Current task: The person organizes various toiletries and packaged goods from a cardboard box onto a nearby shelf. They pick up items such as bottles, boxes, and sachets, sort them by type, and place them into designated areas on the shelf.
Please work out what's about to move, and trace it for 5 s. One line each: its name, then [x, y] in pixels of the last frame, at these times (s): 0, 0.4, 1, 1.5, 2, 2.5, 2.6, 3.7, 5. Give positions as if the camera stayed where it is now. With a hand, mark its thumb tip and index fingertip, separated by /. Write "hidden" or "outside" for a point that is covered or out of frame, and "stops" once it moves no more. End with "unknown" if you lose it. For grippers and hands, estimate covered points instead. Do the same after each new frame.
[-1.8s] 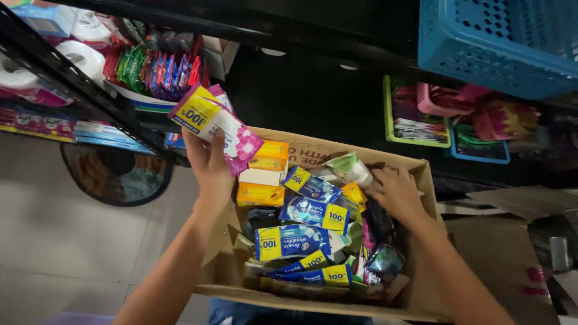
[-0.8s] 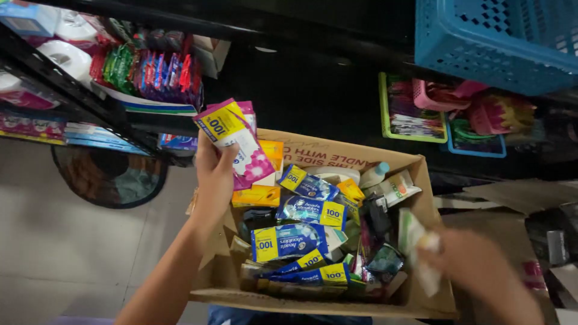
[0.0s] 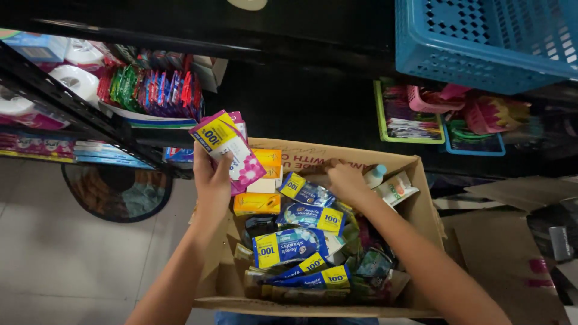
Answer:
bunch of pink shampoo sachets: [228, 152] [226, 150] [230, 156] [233, 153] [236, 154] [235, 161] [237, 161] [236, 159] [206, 144]
large cream bottle with teal cap: [323, 181] [321, 182] [353, 125] outside [317, 2] stops
small cream bottle with teal cap: [375, 176] [375, 176] [375, 176] [375, 176] [375, 176] [357, 179] [353, 177] [371, 11] [371, 11]
orange soap box: [345, 198] [345, 198] [345, 198] [345, 198] [345, 198] [345, 198] [345, 198] [345, 198] [330, 184]
left hand: [229, 153]/[218, 131] [226, 153]/[215, 133] [228, 158]/[218, 138] [231, 155]/[221, 135] [234, 156]/[223, 133] [234, 162]/[222, 137] [235, 162]/[224, 138] [235, 161]/[225, 139] [204, 145]/[188, 124]
right hand: [331, 186]/[325, 172] [328, 187]/[325, 176] [362, 166]/[379, 118] outside [381, 167]/[379, 145] [365, 183]/[370, 166] [367, 180]/[374, 160] unknown

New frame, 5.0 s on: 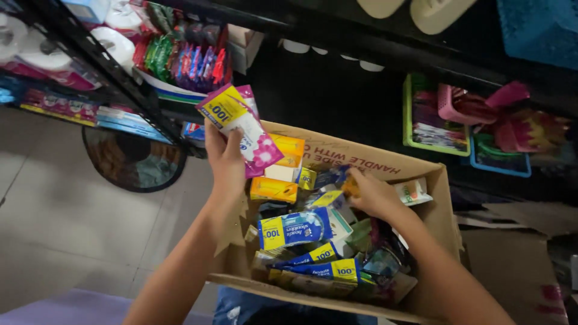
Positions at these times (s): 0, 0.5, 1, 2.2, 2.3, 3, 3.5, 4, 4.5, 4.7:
bunch of pink shampoo sachets: [240, 129] [245, 128] [234, 123] [305, 177] [322, 190] [319, 224] [319, 210] [332, 245] [307, 256] [306, 260]
orange soap box: [350, 185] [359, 184] [278, 172] [274, 161] stops
cream soap box: hidden hidden hidden [335, 232] [345, 263] [402, 179] [369, 165] [360, 160] [327, 171] [326, 168]
white Safeguard soap box: hidden hidden hidden hidden hidden [364, 204] [364, 204] [364, 204] [364, 204] [342, 223]
blue shampoo sachet with yellow label: [294, 228] [294, 228] [294, 228] [283, 220] [275, 225] [262, 202] stops
left hand: [238, 130]/[226, 108] [241, 129]/[227, 105] [231, 129]/[213, 109] [305, 171]/[304, 158] [325, 186]/[318, 176] [316, 232]/[324, 211] [321, 193]/[309, 178] [344, 223]/[331, 211] [330, 245]/[318, 212] [330, 252]/[319, 209]
right hand: [349, 199]/[349, 175] [364, 194]/[362, 172] [297, 187]/[296, 166] [339, 254]/[334, 226] [347, 287]/[339, 255] [399, 198]/[409, 175] [368, 183]/[376, 162] [357, 177]/[367, 158] [333, 189]/[343, 179] [341, 234]/[332, 205]

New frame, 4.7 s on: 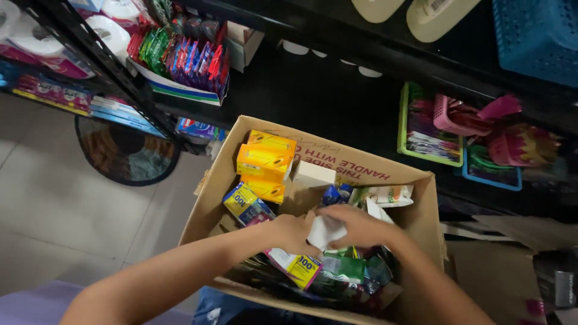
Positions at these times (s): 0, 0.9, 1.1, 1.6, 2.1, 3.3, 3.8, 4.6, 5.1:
bunch of pink shampoo sachets: [292, 265] [296, 263] [295, 259] [277, 260] [266, 261] [228, 185] [234, 195] stops
white Safeguard soap box: [325, 231] [302, 198] [304, 193] [312, 191] stops
white Safeguard soap box: hidden hidden hidden hidden [319, 250] [339, 173] [322, 168] stops
green shampoo sachets: [343, 268] [343, 268] [343, 268] [343, 268] [330, 278] [275, 204] [295, 215] stops
bunch of blue and gold sachets: [302, 274] [302, 274] [302, 274] [302, 274] [302, 274] [302, 274] [302, 274] [295, 204] [292, 237]
left hand: [317, 258]/[309, 214] [323, 268]/[327, 239] [320, 262]/[324, 229] [305, 263]/[288, 243] [306, 284]/[289, 255] [242, 213]/[243, 206] [289, 265]/[308, 242] [273, 213]/[274, 195] [256, 220]/[239, 200]
right hand: [329, 241]/[321, 211] [313, 198]/[311, 188] [318, 196]/[322, 187] [315, 255]/[336, 219] [310, 255]/[333, 214] [355, 192]/[359, 169] [347, 229]/[346, 206] [366, 292]/[337, 266] [361, 302]/[341, 282]

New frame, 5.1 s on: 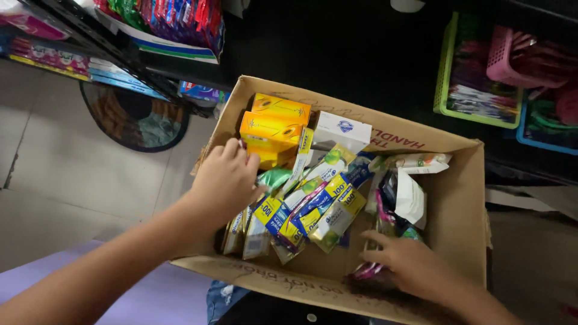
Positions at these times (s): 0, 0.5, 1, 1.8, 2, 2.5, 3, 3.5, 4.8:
green and white soap pouch: [409, 199] [409, 199] [409, 199] [409, 199] [407, 193] [466, 206] stops
green and white soap pouch: [419, 163] [419, 163] [419, 163] [419, 163] [419, 163] [426, 157] [434, 161] [476, 174] [554, 182]
bunch of blue and gold sachets: [307, 208] [311, 248] [311, 261] hidden hidden hidden hidden hidden hidden
left hand: [266, 189]/[246, 167] [287, 270]/[295, 239] [268, 202]/[263, 189] [246, 214]/[254, 206] [253, 238]/[257, 231] [347, 193]/[350, 165] [355, 195]/[366, 159] [275, 237]/[278, 228] [395, 188]/[362, 152]
right hand: [385, 277]/[363, 256] [403, 280]/[383, 261] [416, 276]/[382, 242] [371, 243]/[356, 212] [408, 215]/[410, 188] [444, 173]/[433, 147] [445, 168]/[434, 155] [473, 194]/[477, 161] [507, 214]/[527, 186]

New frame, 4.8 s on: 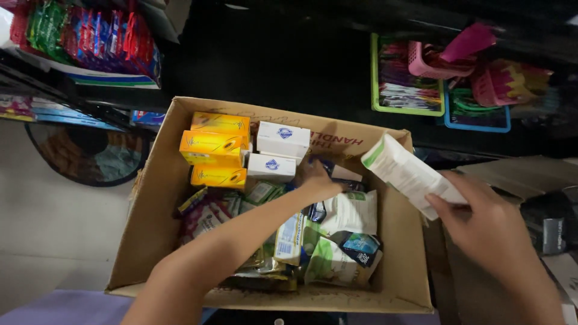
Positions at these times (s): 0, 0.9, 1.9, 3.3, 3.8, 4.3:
green and white soap pouch: [350, 213] [350, 213] [346, 247] [339, 243] [357, 172] [346, 166]
green and white soap pouch: [411, 175] [342, 152] [311, 172] [311, 172] [311, 172] hidden
white Dove soap box: [346, 174] [346, 174] [295, 165] [278, 152] stops
dark Clear shampoo sachets: hidden hidden [347, 219] [336, 207] [335, 227] [330, 222]
left hand: [347, 188]/[315, 158] [342, 201]/[331, 175] [327, 246]/[323, 230] [318, 239]/[310, 217] [317, 246]/[311, 227] [312, 232]/[304, 220]
right hand: [429, 201]/[442, 173] [368, 162]/[359, 145] [313, 182]/[311, 155] [363, 249]/[345, 216] [373, 187]/[371, 170] [365, 269]/[348, 244]

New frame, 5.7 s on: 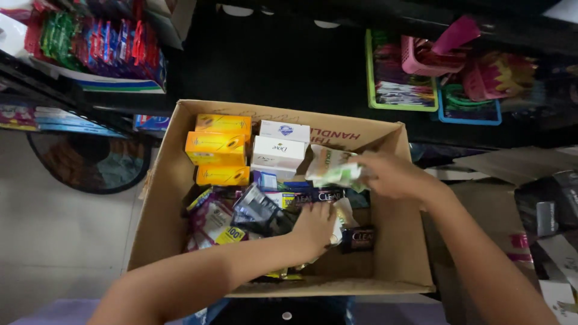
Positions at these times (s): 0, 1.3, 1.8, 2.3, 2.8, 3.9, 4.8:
green and white soap pouch: [336, 169] [339, 158] stops
dark Clear shampoo sachets: [260, 210] hidden [291, 193] [287, 180] [290, 239] [301, 233] [301, 233]
left hand: [323, 248]/[330, 208] [314, 197]/[321, 171] [249, 240]/[289, 208] [237, 197]/[268, 172] [252, 255]/[283, 244] [250, 205]/[255, 186] [206, 197]/[208, 191]
right hand: [363, 182]/[349, 161] [370, 215]/[367, 193] [364, 212]/[366, 194] [364, 212]/[365, 194] [363, 212]/[365, 194] [360, 212]/[361, 191] [267, 216]/[270, 193]

